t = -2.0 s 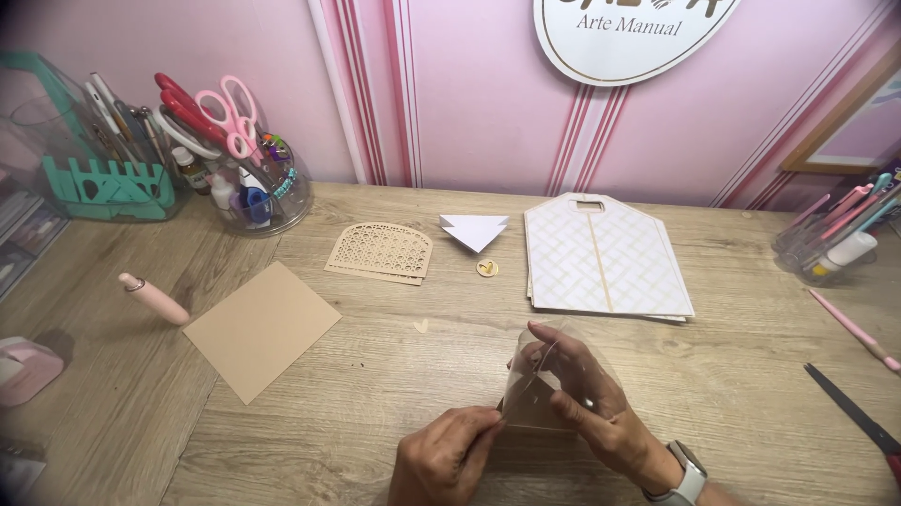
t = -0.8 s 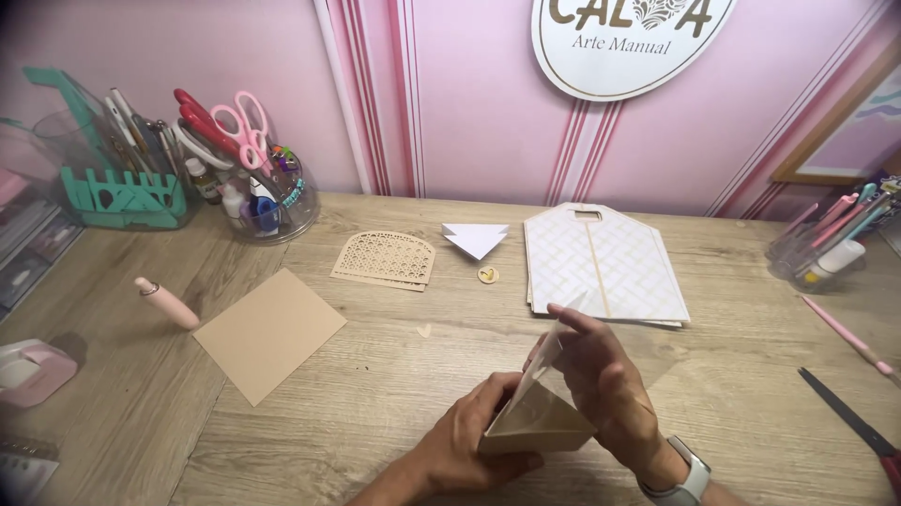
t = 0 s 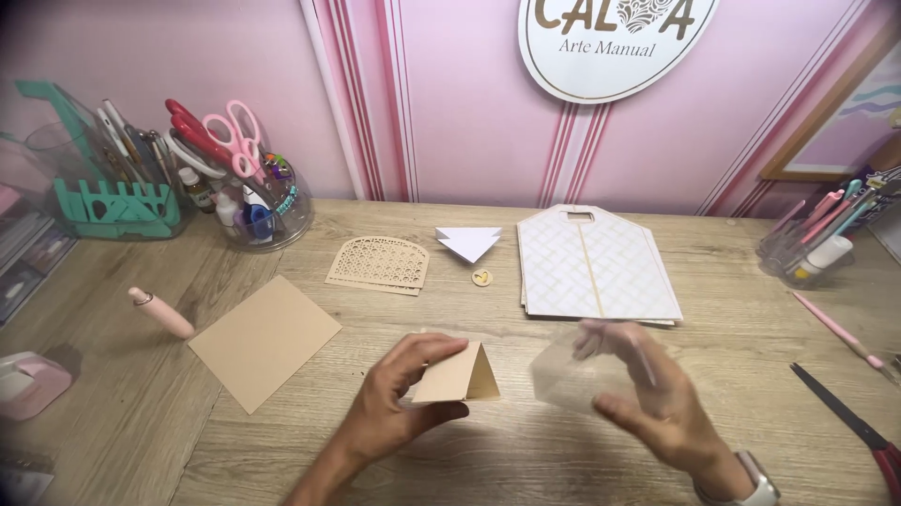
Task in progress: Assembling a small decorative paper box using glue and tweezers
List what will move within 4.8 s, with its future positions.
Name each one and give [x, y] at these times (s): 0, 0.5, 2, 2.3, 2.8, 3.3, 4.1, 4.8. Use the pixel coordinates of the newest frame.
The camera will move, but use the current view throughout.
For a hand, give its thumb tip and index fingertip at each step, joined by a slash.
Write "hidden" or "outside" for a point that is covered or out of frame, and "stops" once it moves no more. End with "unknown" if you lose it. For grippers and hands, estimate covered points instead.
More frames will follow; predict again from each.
brown triangular paper box: [458, 377] [486, 396] [492, 429] [499, 406] [555, 352] [540, 347] [435, 371] [426, 409]
clear folded plastic sleeve: [588, 371] [558, 392] [539, 407] [536, 393] [498, 393] [507, 396] [524, 363] [565, 350]
left hand: [467, 413]/[464, 344] [462, 418]/[493, 366] [518, 470]/[516, 390] [529, 467]/[510, 319] [513, 357]/[551, 324] [520, 361]/[529, 315] [421, 355]/[407, 339] [444, 418]/[450, 372]
right hand: [596, 398]/[588, 325] [536, 421]/[535, 346] [526, 407]/[509, 354] [516, 418]/[519, 332] [514, 403]/[523, 310] [517, 415]/[504, 357] [591, 344]/[565, 293] [640, 308]/[613, 293]

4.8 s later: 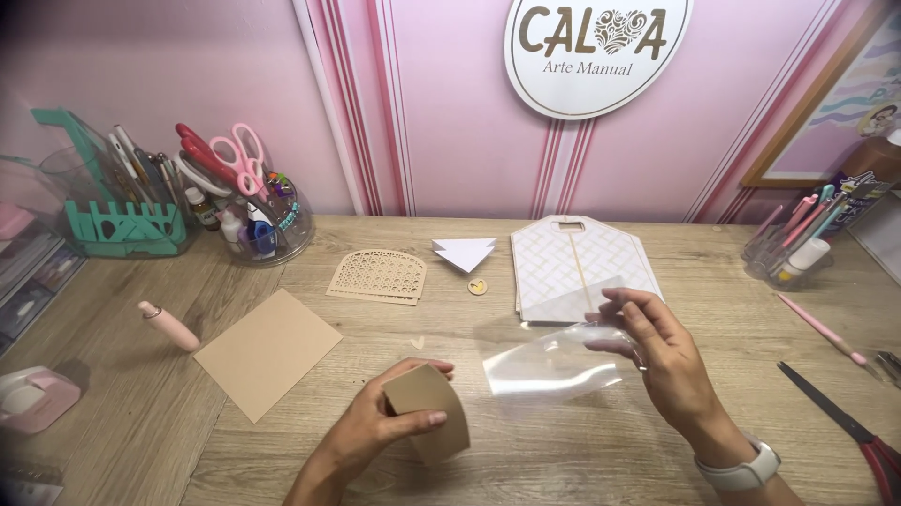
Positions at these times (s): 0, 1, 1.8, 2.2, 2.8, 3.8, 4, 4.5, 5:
brown triangular paper box: [428, 410] [506, 408] [509, 405] [509, 405] [503, 414] [499, 409] stops
clear folded plastic sleeve: [560, 351] [531, 353] [502, 373] [528, 349] [503, 411] [497, 400] [497, 400] [495, 387] [498, 381]
left hand: [445, 418]/[450, 375] [511, 449]/[475, 370] [517, 439]/[490, 327] [504, 412]/[504, 338] [490, 450]/[493, 345] [521, 428]/[499, 359] [495, 434]/[494, 355] stops
right hand: [629, 308]/[604, 296] [629, 342]/[602, 334] [553, 402]/[541, 366] [539, 408]/[531, 372] [549, 423]/[535, 376] [554, 418]/[543, 388] [553, 416]/[549, 385] [549, 417]/[545, 393] [549, 412]/[545, 395]

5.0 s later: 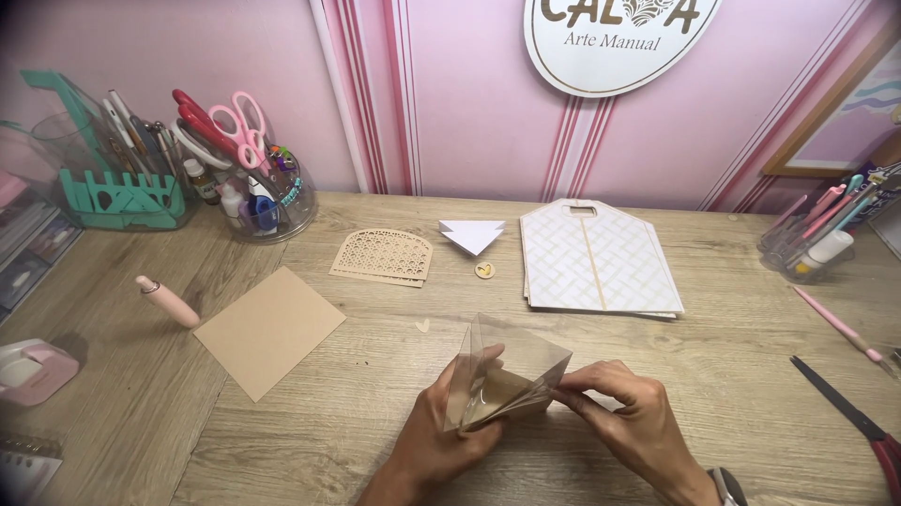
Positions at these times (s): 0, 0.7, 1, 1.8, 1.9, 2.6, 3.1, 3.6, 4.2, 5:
brown triangular paper box: [505, 398] [502, 402] [515, 413] [520, 416] [521, 416] [520, 423] [520, 398] [542, 415] [534, 388] [534, 388]
clear folded plastic sleeve: [504, 370] [504, 360] [521, 382] [545, 379] [546, 379] [537, 392] [533, 373] [563, 399] [548, 368] [542, 372]
left hand: [501, 424]/[503, 348] [500, 435]/[478, 353] [508, 445]/[515, 374] [515, 449]/[511, 381] [515, 450]/[513, 381] [517, 456]/[503, 371] [491, 414]/[478, 361] [493, 424]/[498, 402] [505, 405]/[469, 370] [494, 395]/[504, 369]
right hand: [555, 403]/[552, 386] [553, 407]/[550, 386] [524, 435]/[498, 320] [557, 386]/[520, 330] [556, 386]/[522, 329] [540, 416]/[526, 345] [556, 406]/[573, 312] [596, 417]/[592, 406] [603, 412]/[637, 340] [586, 405]/[601, 363]

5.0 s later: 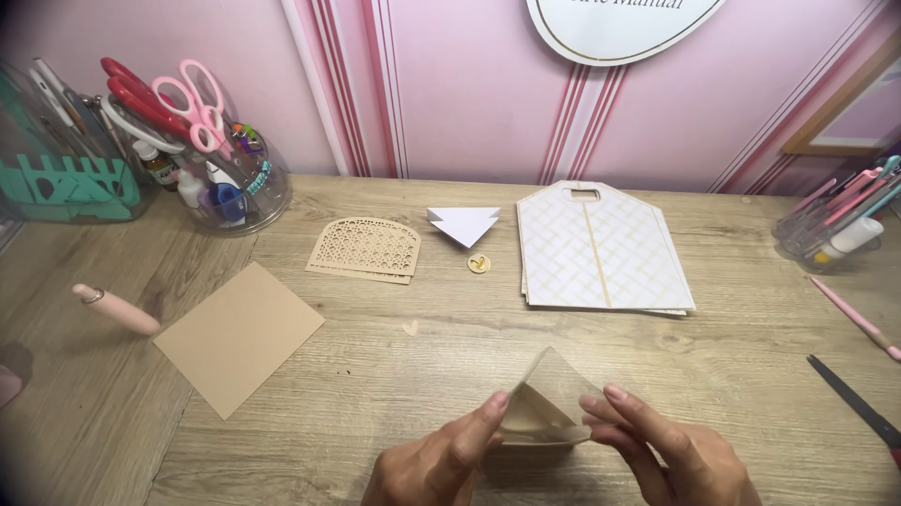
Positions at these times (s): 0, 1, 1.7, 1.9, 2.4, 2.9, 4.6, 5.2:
brown triangular paper box: [536, 423] [526, 424] [522, 421] [519, 417] [527, 431] [518, 414] [531, 401] [536, 412]
clear folded plastic sleeve: [546, 401] [554, 431] outside [557, 483] [554, 468] [539, 421] [592, 407] [569, 412]
left hand: [490, 429]/[503, 405] [529, 451]/[522, 343] [518, 432]/[517, 360] [496, 422]/[514, 357] [514, 423]/[524, 364] [509, 440]/[510, 349] [478, 429]/[485, 337] [472, 438]/[507, 348]
right hand: [595, 433]/[616, 391] [587, 448]/[589, 378] [624, 490]/[648, 468] [618, 484]/[630, 483] [620, 457]/[610, 452] [602, 442]/[599, 404] outside [835, 227]/[869, 234]

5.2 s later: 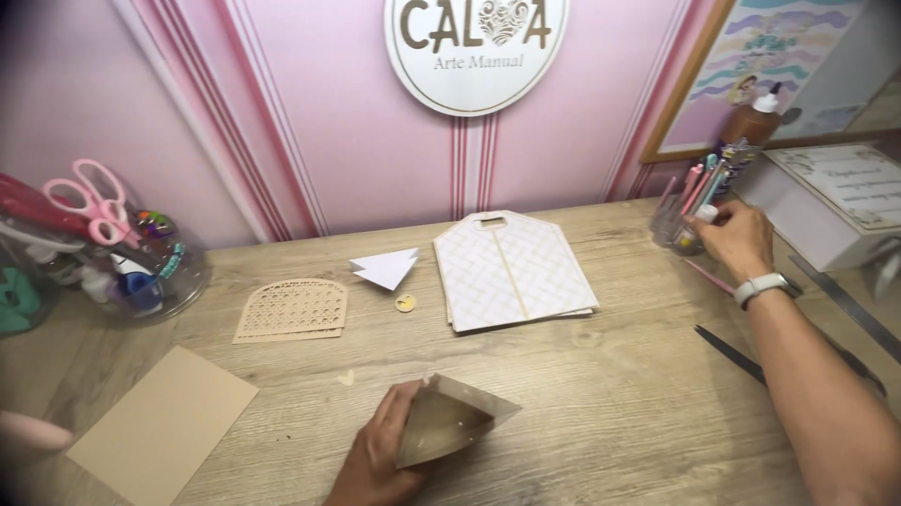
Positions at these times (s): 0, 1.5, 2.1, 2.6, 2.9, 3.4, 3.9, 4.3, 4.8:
brown triangular paper box: [445, 427] [402, 432] [405, 441] [405, 441] [405, 441] [405, 441] [405, 441] [427, 415] [430, 395]
clear folded plastic sleeve: [450, 416] [418, 401] [427, 408] [427, 408] [427, 408] [427, 408] [480, 474] [427, 401] [433, 360]
white glue bottle with yellow tip: [700, 222] [553, 410] [597, 392] [605, 440] [568, 453] [586, 415] [576, 421] [501, 328] [497, 240]
left hand: [416, 474]/[434, 378] [429, 467]/[416, 379] [408, 292]/[394, 271] [403, 286]/[417, 278] [519, 464]/[517, 457] [439, 455]/[435, 460] [294, 432]/[293, 424] [317, 422]/[321, 459] [302, 437]/[315, 422]
right hand: [683, 218]/[709, 219] [589, 437]/[582, 378] [619, 408]/[612, 386] [628, 445]/[610, 423] [585, 451]/[569, 438] [608, 416]/[589, 402] [609, 407]/[576, 409] [536, 296]/[476, 313] [539, 215]/[476, 222]

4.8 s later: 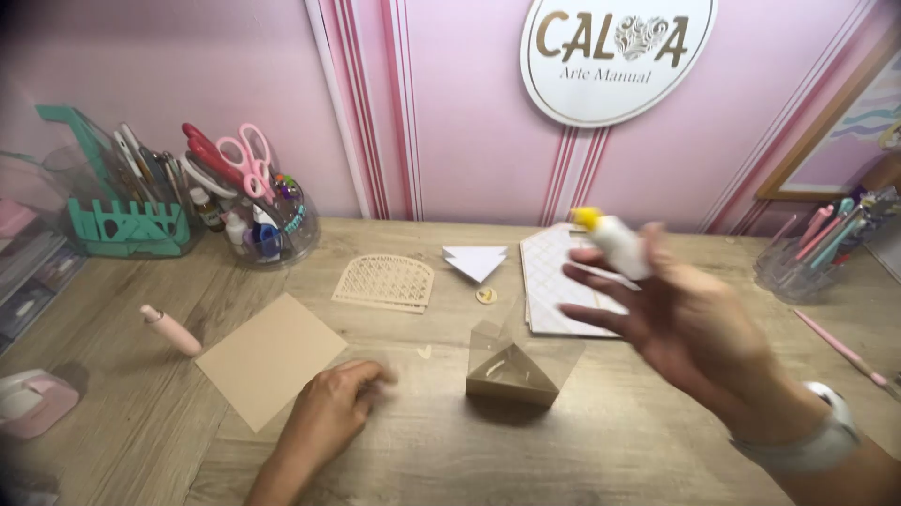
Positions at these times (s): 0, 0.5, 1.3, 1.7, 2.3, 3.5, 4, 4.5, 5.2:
white glue bottle with yellow tip: [615, 243] [674, 325] [674, 330] [665, 448] [646, 465] [619, 492] [611, 500] [588, 441] [616, 443]
white paper triangle: [477, 264] [477, 264] [558, 315] [540, 433] [532, 448] [529, 447] [533, 447] [545, 472] [528, 458]
left hand: [379, 396]/[391, 385] [453, 254]/[425, 243] [502, 337]/[500, 312] [534, 450]/[537, 395] [526, 470]/[535, 414] [525, 472]/[532, 416] [528, 477]/[536, 415] [539, 494]/[544, 431] [525, 490]/[532, 426]
right hand: [656, 228]/[584, 227] [721, 321]/[656, 326] [722, 322]/[634, 320] [730, 450]/[647, 429] [652, 469]/[650, 439] [615, 485]/[613, 467] [599, 495]/[606, 476] [577, 446]/[586, 418] [606, 447]/[611, 432]

